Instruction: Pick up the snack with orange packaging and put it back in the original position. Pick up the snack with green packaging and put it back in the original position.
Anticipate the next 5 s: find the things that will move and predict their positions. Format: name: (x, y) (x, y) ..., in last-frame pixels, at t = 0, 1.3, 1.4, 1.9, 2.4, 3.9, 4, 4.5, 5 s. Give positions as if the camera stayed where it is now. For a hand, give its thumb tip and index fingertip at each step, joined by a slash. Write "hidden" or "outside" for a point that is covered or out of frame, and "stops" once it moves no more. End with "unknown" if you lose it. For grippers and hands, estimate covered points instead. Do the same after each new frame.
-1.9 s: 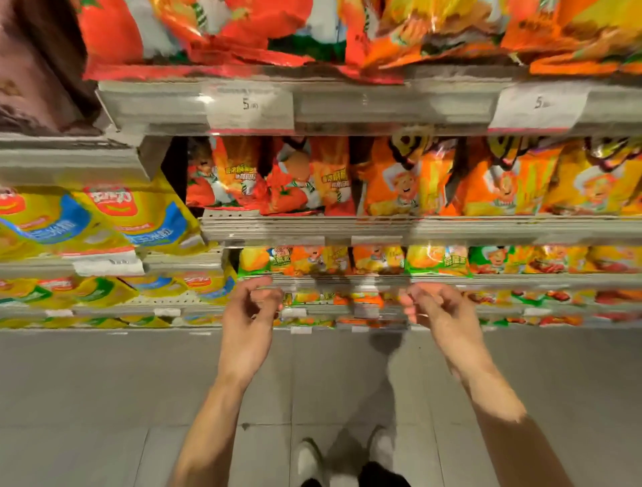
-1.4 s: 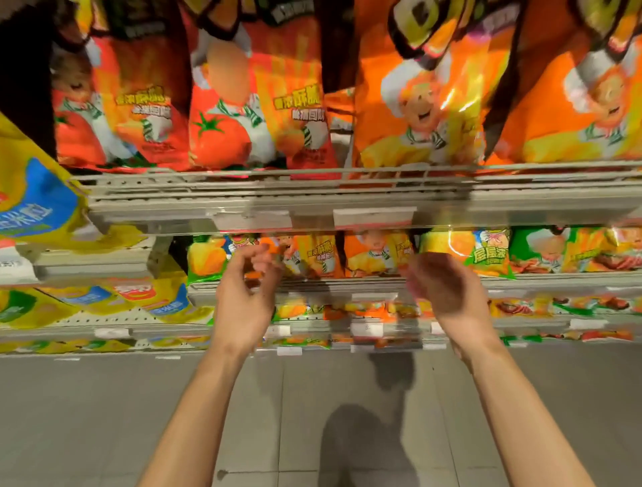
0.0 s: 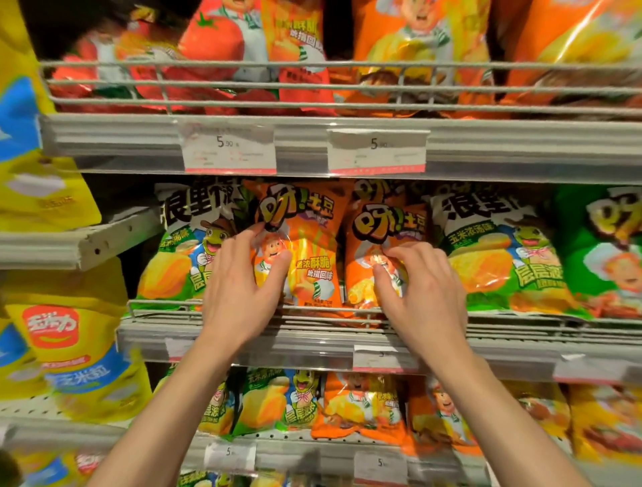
green and white corn snack bag: (497, 251) (423, 253) (409, 256) (379, 271) (290, 267) (230, 251) (249, 243) (299, 245) (296, 245)
orange potato stick bag: (298, 246) (298, 246) (298, 246) (298, 246) hidden (378, 243) (391, 245) (387, 252) (474, 244)
left hand: (284, 250)/(261, 226) (266, 241)/(266, 227) (295, 242)/(307, 238) (381, 251)/(351, 231) (271, 250)/(252, 223) (203, 227)/(196, 209) (229, 219)/(213, 204) (286, 239)/(256, 218) (325, 251)/(306, 231)
right hand: (380, 267)/(389, 255) (413, 261)/(459, 202) (397, 273)/(437, 206) (411, 266)/(417, 236) (363, 267)/(360, 250) (403, 226)/(429, 203) (421, 230)/(441, 213) (420, 238)/(431, 220) (509, 231)/(521, 210)

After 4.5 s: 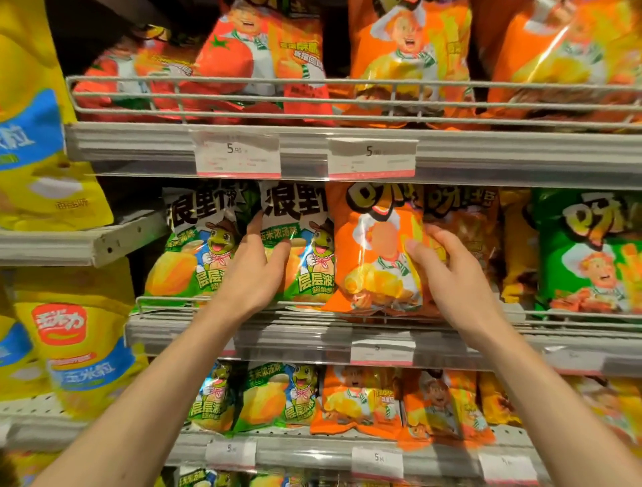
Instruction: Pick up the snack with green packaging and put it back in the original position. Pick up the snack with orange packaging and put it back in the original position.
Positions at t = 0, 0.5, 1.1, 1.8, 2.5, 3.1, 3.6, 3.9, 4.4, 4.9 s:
green and white corn snack bag: (299, 246) (297, 246) (297, 247) (299, 264) stops
orange potato stick bag: (381, 251) (461, 244) (466, 251) (493, 268) stops
left hand: (286, 240)/(258, 220) (324, 251)/(306, 233) (332, 256)/(315, 222) (328, 251)/(318, 228) outside/(499, 11) outside outside outside outside outside
right hand: (411, 238)/(422, 222) (492, 232)/(504, 214) (453, 260)/(470, 230) (467, 270)/(479, 257) outside outside outside outside outside outside

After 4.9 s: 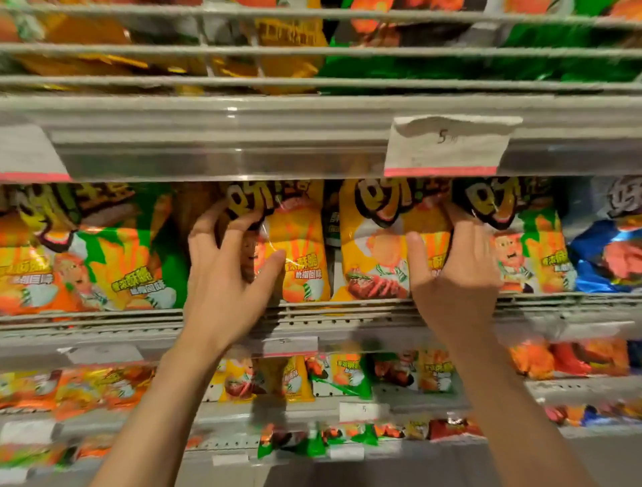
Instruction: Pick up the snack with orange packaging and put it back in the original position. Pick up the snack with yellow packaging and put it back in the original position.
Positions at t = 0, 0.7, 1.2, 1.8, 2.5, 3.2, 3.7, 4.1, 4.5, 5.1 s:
green potato stick bag: (105, 251) (105, 251) (105, 251) (105, 251) (126, 243) (142, 239) (157, 260) (256, 268) (263, 260) (339, 260)
yellow potato stick bag: (393, 241) (393, 241) (393, 241) (393, 241) (393, 241) (393, 241) (393, 241) (388, 239) (391, 233) (488, 261)
left hand: (282, 254)/(259, 216) (277, 250)/(241, 208) (279, 246)/(244, 207) (280, 247)/(244, 208) (99, 234)/(19, 228) (99, 202)/(59, 201) (105, 205)/(107, 225) (238, 216)/(206, 223) (241, 208)/(208, 212) (326, 206)/(279, 206)
right hand: (423, 230)/(441, 244) (412, 237)/(440, 225) (410, 239)/(432, 229) (388, 249)/(413, 219) (386, 249)/(416, 216) (385, 249)/(417, 223) (385, 248)/(417, 226) (403, 229)/(457, 201) (421, 206)/(448, 180) (529, 222)/(538, 204)

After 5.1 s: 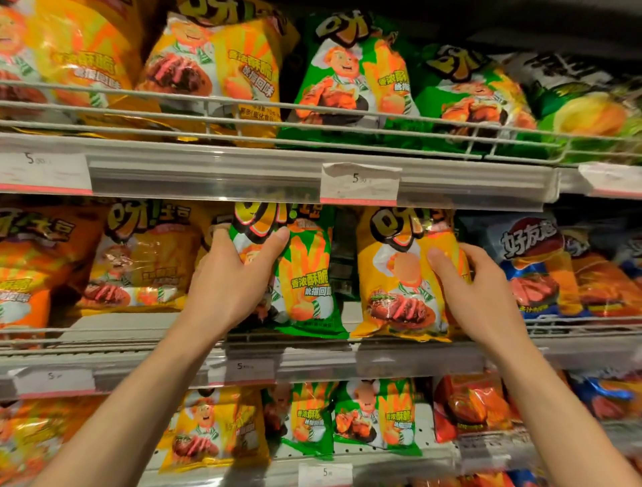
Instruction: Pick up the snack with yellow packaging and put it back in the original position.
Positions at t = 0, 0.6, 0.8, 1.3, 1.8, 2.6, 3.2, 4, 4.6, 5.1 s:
green potato stick bag: (291, 269) (339, 265) (342, 261) (344, 261) (353, 280) stops
yellow potato stick bag: (406, 273) (436, 276) (434, 277) (433, 275) (379, 280) (202, 269) (129, 258) (127, 263) (120, 278) (120, 278)
left hand: (282, 228)/(248, 236) (339, 233)/(288, 238) (346, 234)/(301, 233) (349, 262)/(308, 226) (355, 257)/(339, 236) (169, 254)/(140, 227) (89, 245)/(67, 210) (149, 256)/(131, 221) (154, 264)/(128, 229) (253, 277)/(248, 243)
right hand: (434, 247)/(445, 240) (469, 254)/(469, 253) (467, 255)/(471, 251) (465, 255)/(467, 250) (403, 260)/(421, 250) (296, 273)/(309, 249) (242, 276)/(264, 238) (218, 276)/(239, 231) (241, 272)/(256, 231) (287, 273)/(312, 228)

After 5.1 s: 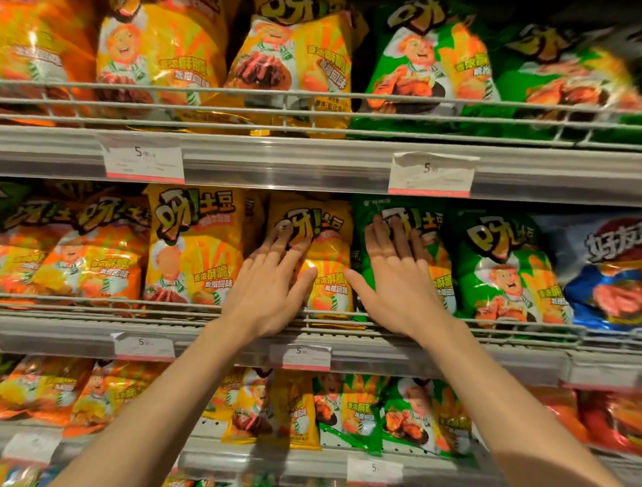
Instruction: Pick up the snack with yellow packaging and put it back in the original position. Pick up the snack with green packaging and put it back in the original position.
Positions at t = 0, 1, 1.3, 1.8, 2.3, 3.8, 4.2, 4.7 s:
left hand: (314, 267)/(308, 234) (286, 239)/(289, 230) (285, 171)/(294, 173) outside outside outside outside outside
right hand: (346, 265)/(371, 222) (428, 293)/(422, 290) (500, 224)/(494, 234) outside outside outside outside outside

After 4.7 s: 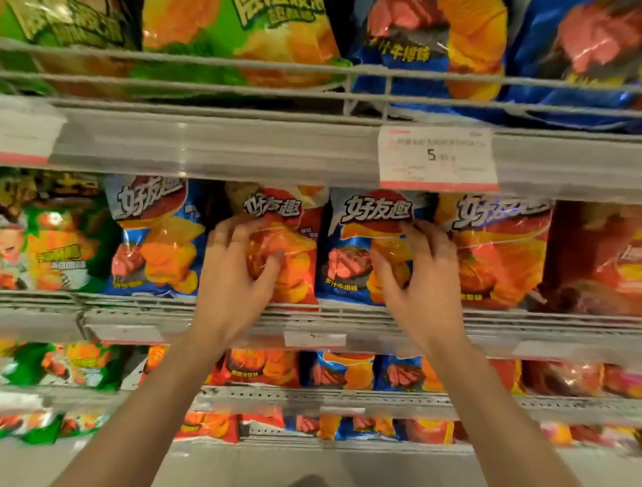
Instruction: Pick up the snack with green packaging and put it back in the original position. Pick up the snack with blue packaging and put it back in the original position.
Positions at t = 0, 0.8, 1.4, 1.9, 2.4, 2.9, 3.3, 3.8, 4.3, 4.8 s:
blue chip bag: (155, 238) (155, 238) (155, 238) (176, 229) (157, 215) (256, 252) (354, 245) (367, 241) stops
red-orange chip bag: (497, 251) (497, 251) (497, 251) (497, 251) (497, 251) (497, 251) (497, 251) (497, 251) (492, 250) (540, 273)
left hand: (276, 255)/(264, 227) (277, 253)/(262, 222) (191, 232)/(179, 212) (147, 220)/(135, 215) (120, 185)/(81, 172) (232, 224)/(227, 240) (341, 235)/(322, 209) (349, 235)/(324, 204) (347, 238)/(320, 202) (357, 248)/(323, 205)
right hand: (381, 255)/(404, 230) (378, 263)/(395, 242) (279, 265)/(285, 223) (280, 266)/(285, 230) (281, 264)/(286, 229) (316, 229)/(314, 213) (376, 236)/(391, 205) (495, 236)/(528, 211) (504, 237)/(512, 240) (570, 247)/(548, 251)

